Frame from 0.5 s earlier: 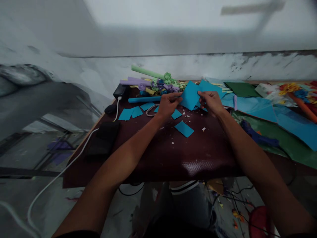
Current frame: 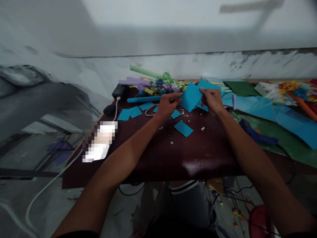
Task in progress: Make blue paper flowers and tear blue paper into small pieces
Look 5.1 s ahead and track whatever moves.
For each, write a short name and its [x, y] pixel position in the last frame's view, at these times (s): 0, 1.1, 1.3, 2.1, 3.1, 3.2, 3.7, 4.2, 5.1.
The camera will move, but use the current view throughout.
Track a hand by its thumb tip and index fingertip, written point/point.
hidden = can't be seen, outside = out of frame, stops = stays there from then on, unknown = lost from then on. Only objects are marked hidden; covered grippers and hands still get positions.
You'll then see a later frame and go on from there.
folded blue paper sheet: [191, 97] [189, 89] [192, 86] [187, 90] [197, 77] [193, 81] [186, 87] [184, 91] [185, 94]
right hand: [198, 85]/[206, 98] [186, 104]/[195, 108] [187, 100]/[196, 105] [186, 103]/[196, 107] [191, 91]/[198, 99] [188, 94]/[195, 101] [182, 102]/[189, 107] [186, 96]/[195, 102] [187, 96]/[200, 101]

